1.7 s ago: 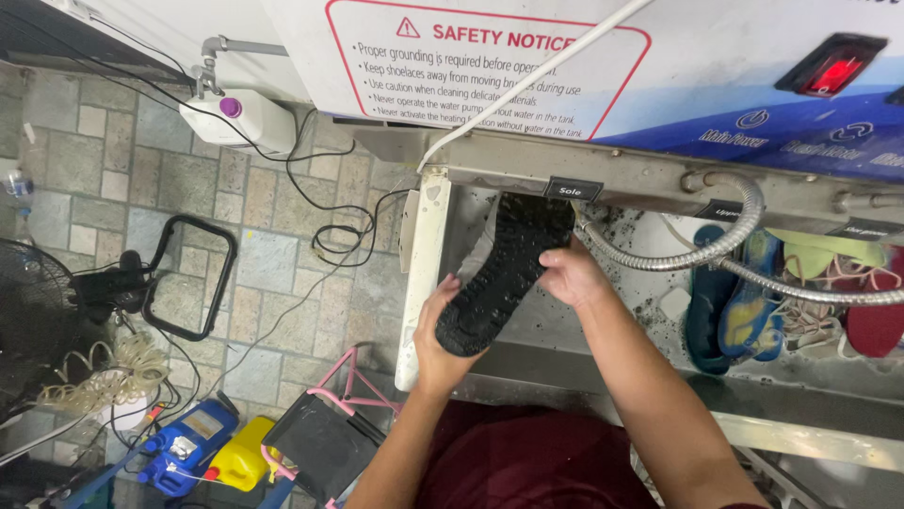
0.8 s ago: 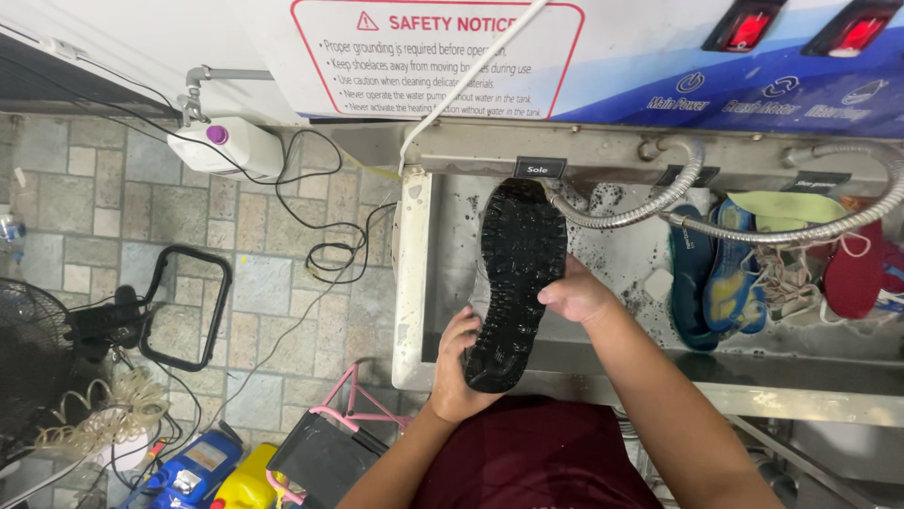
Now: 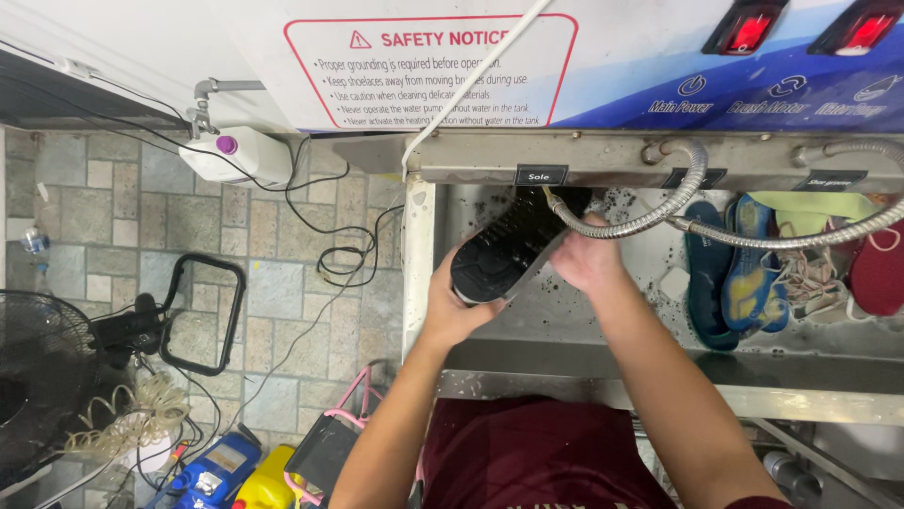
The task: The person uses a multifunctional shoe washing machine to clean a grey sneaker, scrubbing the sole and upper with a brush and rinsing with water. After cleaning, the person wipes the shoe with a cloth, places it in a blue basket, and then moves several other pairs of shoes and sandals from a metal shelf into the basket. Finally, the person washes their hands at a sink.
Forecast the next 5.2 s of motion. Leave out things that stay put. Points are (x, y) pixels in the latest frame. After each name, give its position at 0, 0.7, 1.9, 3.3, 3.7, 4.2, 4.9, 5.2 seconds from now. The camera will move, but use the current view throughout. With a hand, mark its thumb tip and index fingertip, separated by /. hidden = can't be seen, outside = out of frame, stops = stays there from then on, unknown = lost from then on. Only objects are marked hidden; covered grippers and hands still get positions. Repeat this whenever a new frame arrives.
grey sneaker with black sole: (517, 246) (526, 240) (541, 239) (549, 249) (581, 288) (550, 309) (555, 289) (521, 275)
left hand: (499, 305)/(485, 242) (465, 198)/(462, 181) (472, 196)/(478, 188) (478, 228)/(471, 191) (507, 304)/(479, 220) (512, 351)/(490, 303) (500, 343)/(469, 280) (520, 347)/(468, 303)
right hand: (576, 207)/(550, 201) (611, 246)/(595, 237) (628, 243)/(613, 227) (629, 276)/(625, 229) (667, 341)/(674, 277) (627, 318)/(614, 260) (611, 302)/(642, 258) (564, 280)/(548, 248)

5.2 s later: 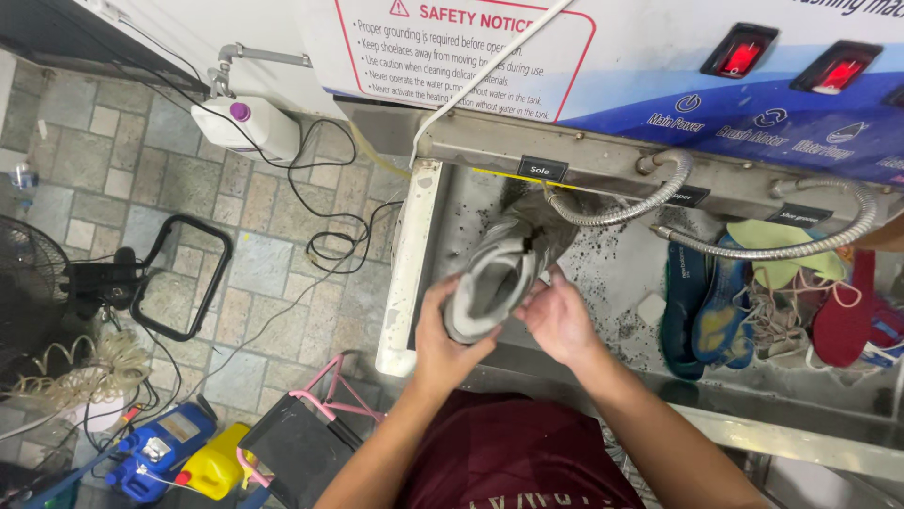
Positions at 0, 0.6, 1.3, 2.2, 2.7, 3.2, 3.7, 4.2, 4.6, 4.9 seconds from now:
grey sneaker with black sole: (508, 266) (494, 248) (514, 230) (597, 251) (606, 281) (621, 261) (588, 262) (598, 267) (597, 280) (597, 279)
left hand: (497, 331)/(456, 280) (479, 283)/(470, 254) (508, 235)/(506, 213) (593, 258)/(594, 247) (605, 334)/(608, 325) (627, 297)/(613, 262) (595, 236)/(590, 218) (582, 198)/(586, 185) (590, 254)/(598, 213) (587, 255)/(590, 218)
right hand: (548, 278)/(537, 249) (508, 260)/(501, 247) (543, 222)/(522, 214) (624, 243)/(595, 233) (629, 306)/(592, 295) (649, 249)/(608, 248) (588, 272)/(599, 234) (626, 219)/(610, 214) (617, 270)/(608, 236) (623, 262)/(607, 238)

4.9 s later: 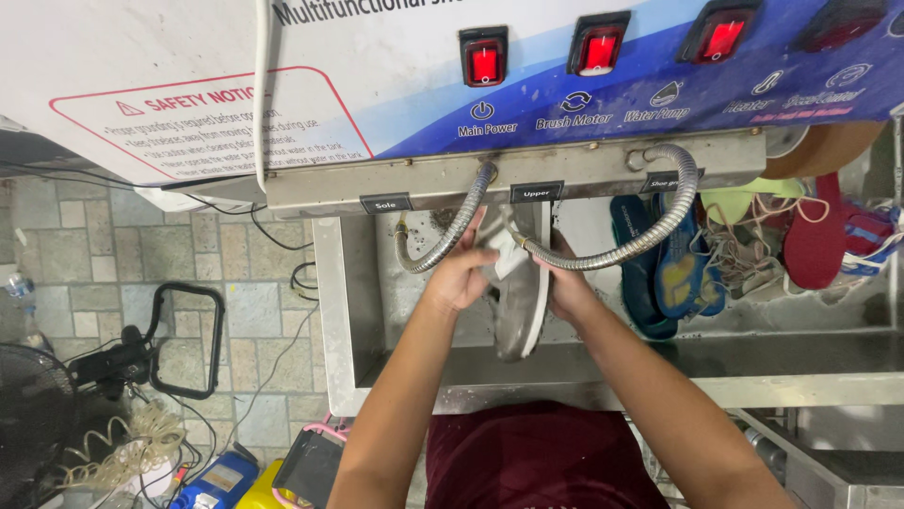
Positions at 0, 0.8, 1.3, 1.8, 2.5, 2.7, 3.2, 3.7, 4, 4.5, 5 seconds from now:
grey sneaker with black sole: (518, 279) (512, 278) (542, 289) (516, 257) (522, 277) (517, 274) (505, 271) (515, 280) (513, 260) (503, 255) (504, 257)
left hand: (495, 259)/(492, 219) (507, 254)/(501, 251) (528, 268)/(553, 244) (492, 220)/(503, 217) (503, 296)/(493, 240) (491, 265)/(482, 231) (481, 257)/(485, 230) (466, 259)/(511, 248) (461, 230)/(503, 220) (457, 235)/(488, 221) (455, 235)/(497, 227)
right hand: (540, 254)/(528, 228) (572, 229)/(554, 225) (551, 319)/(549, 295) (511, 227)/(503, 211) (524, 286)/(509, 243) (503, 254)/(501, 232) (491, 240)/(494, 206) (504, 303)/(498, 260) (483, 276)/(498, 225) (478, 290)/(478, 240) (481, 300)/(479, 249)

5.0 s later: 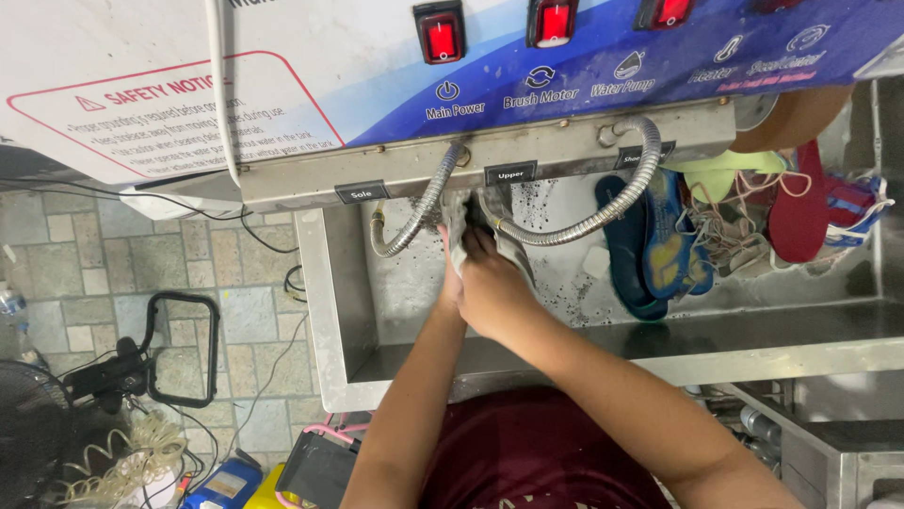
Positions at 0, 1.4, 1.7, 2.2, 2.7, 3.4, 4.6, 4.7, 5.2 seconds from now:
grey sneaker with black sole: (487, 243) (492, 253) (500, 274) (511, 288) (520, 271) (536, 264) (488, 232) (490, 233) (495, 228)
left hand: (439, 225)/(480, 215) (443, 247)/(484, 234) (456, 270)/(476, 250) (456, 259)/(505, 242) (520, 317)/(521, 281) (496, 291)/(522, 293) (463, 208)/(469, 198) (451, 196)/(458, 192) (451, 190)/(457, 190)
right hand: (464, 286)/(460, 236) (504, 314)/(479, 277) (521, 341)/(500, 311) (557, 343)/(553, 263) (556, 314)/(550, 268) (587, 265)/(558, 224) (512, 188)/(503, 186) (516, 177)/(507, 177) (526, 164)/(507, 167)

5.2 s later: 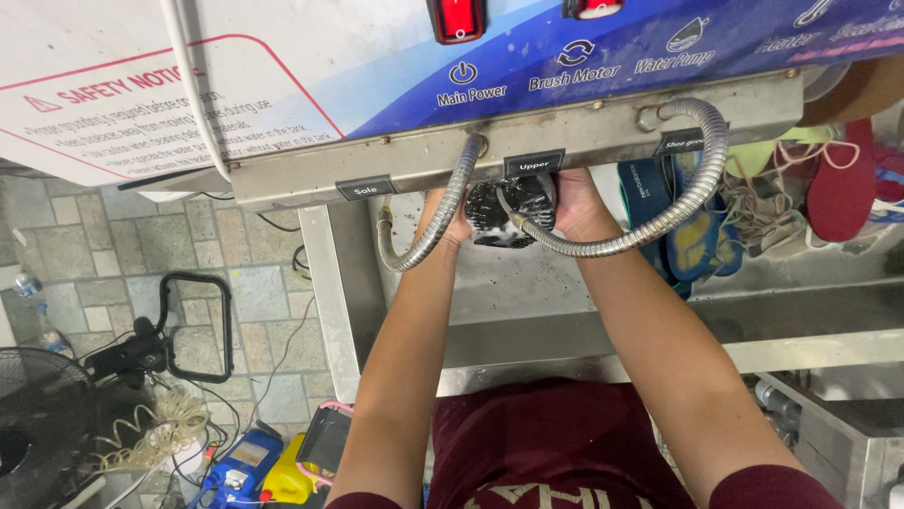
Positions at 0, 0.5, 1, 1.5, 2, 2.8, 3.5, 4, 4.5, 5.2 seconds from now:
grey sneaker with black sole: (510, 212) (514, 225) (509, 220) (530, 246) (538, 268) (515, 232) (510, 225) (505, 203) (506, 204) (525, 241)
left hand: (462, 170)/(468, 170) (491, 210)/(494, 189) (489, 186)/(501, 174) (508, 259)/(496, 192) (499, 241)/(502, 250) (492, 202)/(485, 203) (488, 191)/(492, 167) (451, 159)/(459, 154) (462, 167)/(458, 159) (502, 238)/(496, 179)
right hand: (546, 145)/(526, 148) (534, 206)/(517, 168) (532, 178)/(521, 170) (550, 251)/(532, 190) (558, 246)/(551, 243) (526, 178)/(521, 168) (519, 187)/(513, 176) (535, 161)/(528, 146) (538, 164)/(524, 149) (535, 220)/(522, 187)

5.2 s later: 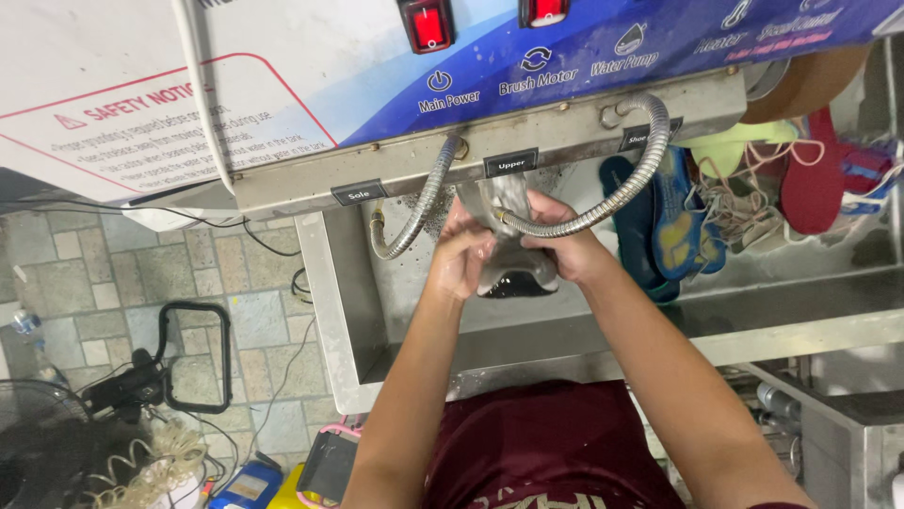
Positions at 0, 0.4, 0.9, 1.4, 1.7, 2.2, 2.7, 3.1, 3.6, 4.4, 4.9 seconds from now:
grey sneaker with black sole: (511, 240) (533, 289) (570, 314) (576, 320) (538, 337) (413, 382) (285, 361) (294, 359) (293, 336) (337, 332) (332, 385)
small white sponge: hidden hidden hidden hidden hidden (595, 267) (595, 267) (595, 267) (595, 267) (570, 245) (448, 298)
left hand: (489, 238)/(481, 183) (486, 269)/(484, 257) (539, 321)/(528, 268) (521, 339)/(530, 335) (501, 358)/(510, 353) (406, 415)/(403, 419) (304, 404)/(282, 380) (306, 400)/(298, 368) (299, 370)/(290, 341) (332, 363)/(320, 367) (332, 403)/(311, 393)
right hand: (520, 220)/(506, 191) (548, 273)/(535, 260) (586, 282)/(562, 277) (597, 318)/(583, 272) (544, 333)/(550, 325) (420, 395)/(400, 354) (367, 351)/(374, 283) (340, 318)/(337, 274) (536, 289)/(548, 252) (578, 239)/(574, 225) (455, 279)/(453, 257)

